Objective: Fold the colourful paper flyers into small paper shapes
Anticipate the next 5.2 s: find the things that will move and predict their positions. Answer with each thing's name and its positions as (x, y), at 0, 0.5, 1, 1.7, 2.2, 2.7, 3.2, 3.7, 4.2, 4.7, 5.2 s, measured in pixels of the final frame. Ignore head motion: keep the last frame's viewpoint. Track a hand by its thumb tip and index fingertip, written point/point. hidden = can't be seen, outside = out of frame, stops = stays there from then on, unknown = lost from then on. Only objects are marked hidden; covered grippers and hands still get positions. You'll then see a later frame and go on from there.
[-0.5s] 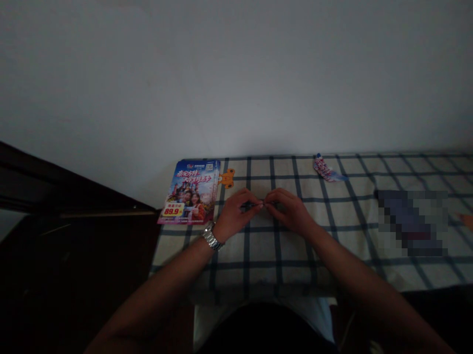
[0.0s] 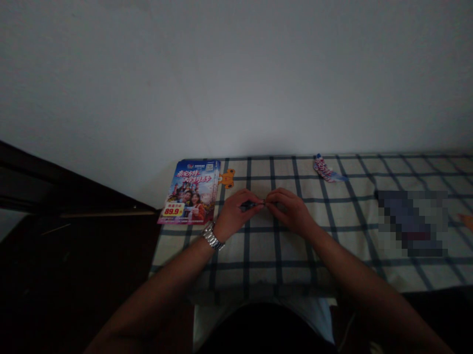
folded flyer paper boat: (262, 205) (263, 202) (264, 201) (262, 198) (262, 197) (263, 200) (265, 202) (265, 193) stops
left hand: (264, 207)/(262, 205) (261, 203)/(260, 202) (260, 203)/(260, 203) (255, 199)/(255, 198) (255, 199)/(254, 197) (258, 202)/(258, 200) (262, 207)/(259, 207) (258, 202)/(255, 200) (264, 207)/(265, 200) (263, 207)/(264, 201) (261, 204)/(262, 200)
right hand: (268, 205)/(266, 207) (272, 201)/(271, 203) (271, 202)/(270, 202) (273, 201)/(267, 198) (273, 200)/(267, 196) (274, 200)/(267, 198) (272, 204)/(265, 197) (269, 202)/(267, 192) (265, 206)/(264, 195) (265, 208)/(264, 199) (265, 206)/(265, 200)

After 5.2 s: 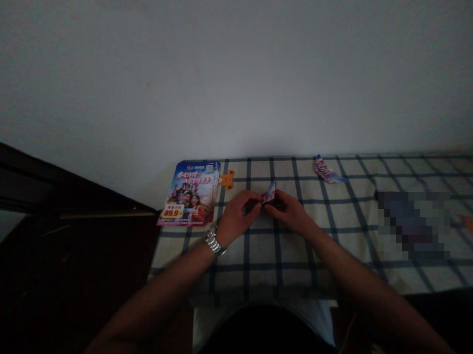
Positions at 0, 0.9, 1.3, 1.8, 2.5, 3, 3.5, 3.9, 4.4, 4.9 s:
left hand: (261, 205)/(262, 201) (259, 209)/(260, 205) (255, 205)/(257, 203) (262, 209)/(260, 201) (256, 206)/(256, 203) (257, 205)/(257, 202) (257, 204)/(257, 194) (262, 208)/(264, 197) (255, 202)/(257, 199) (252, 200)/(253, 198)
right hand: (265, 207)/(265, 201) (264, 209)/(265, 201) (263, 210)/(264, 200) (264, 207)/(265, 198) (264, 209)/(265, 201) (265, 207)/(266, 200) (268, 201)/(268, 192) (270, 198)/(270, 195) (271, 202)/(269, 198) (272, 204)/(269, 196)

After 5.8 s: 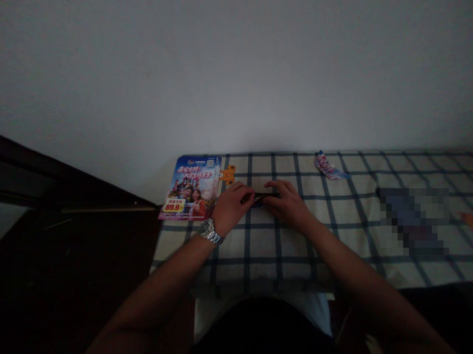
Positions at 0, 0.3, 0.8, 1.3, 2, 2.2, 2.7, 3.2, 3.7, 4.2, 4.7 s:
nested stack of pink and blue paper boats: (326, 166) (326, 166) (326, 166) (326, 166) (326, 166) (326, 166) (326, 166) (326, 166) (324, 165) (326, 166) (315, 163)
right hand: (267, 204)/(263, 203) (267, 203)/(263, 203) (266, 203)/(262, 202) (266, 203)/(263, 204) (275, 198)/(268, 193) (275, 198)/(269, 196) (277, 195)/(276, 191) (280, 193)/(277, 186) (319, 169)/(319, 165) (325, 170)/(330, 165) (318, 170)/(319, 165)

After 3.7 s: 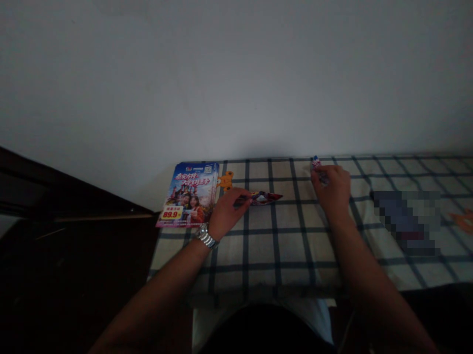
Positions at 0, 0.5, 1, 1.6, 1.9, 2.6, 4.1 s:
nested stack of pink and blue paper boats: (319, 170) (322, 171) (310, 169) (270, 198) (262, 203) (260, 204) (259, 204)
right hand: (314, 174)/(314, 170) (321, 175)/(325, 169) (314, 175)/(314, 170) (280, 204)/(277, 197) (274, 211)/(269, 203) (271, 210)/(266, 209) (269, 210)/(266, 208)

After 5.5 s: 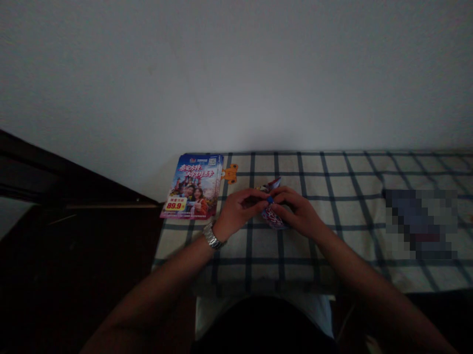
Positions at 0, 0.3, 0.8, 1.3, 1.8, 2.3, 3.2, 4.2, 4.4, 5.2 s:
folded flyer paper boat: (269, 188) (269, 188) (269, 188) (269, 188) (269, 188) (269, 188) (269, 188) (265, 191) (267, 194) (266, 200)
nested stack of pink and blue paper boats: (273, 213) (273, 213) (273, 213) (273, 213) (274, 213) (274, 213) (273, 189) (285, 176) (283, 179) (273, 187)
left hand: (268, 205)/(269, 198) (269, 205)/(270, 198) (268, 205)/(271, 198) (269, 205)/(270, 198) (269, 205)/(271, 197) (268, 203)/(269, 195) (252, 189)/(253, 181) (254, 195)/(258, 190) (257, 196)/(258, 188) (260, 198)/(260, 189)
right hand: (273, 208)/(272, 209) (275, 206)/(273, 210) (276, 205)/(275, 209) (276, 206)/(272, 208) (276, 203)/(274, 207) (274, 206)/(273, 204) (280, 203)/(278, 184) (294, 188)/(292, 176) (292, 189)/(289, 179) (283, 196)/(277, 186)

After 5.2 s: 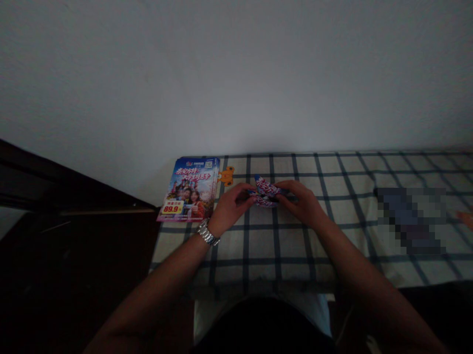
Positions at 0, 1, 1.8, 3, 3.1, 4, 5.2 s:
nested stack of pink and blue paper boats: (268, 188) (263, 197) (265, 194) (265, 197) stops
left hand: (256, 199)/(256, 191) (252, 198)/(253, 181) (255, 196)/(250, 182) (258, 208)/(258, 188) (259, 208)/(258, 188) (259, 207)/(260, 192) (260, 208)/(259, 193)
right hand: (279, 196)/(272, 187) (276, 201)/(270, 192) (271, 209)/(267, 185) (271, 212)/(266, 188) (271, 210)/(266, 188) stops

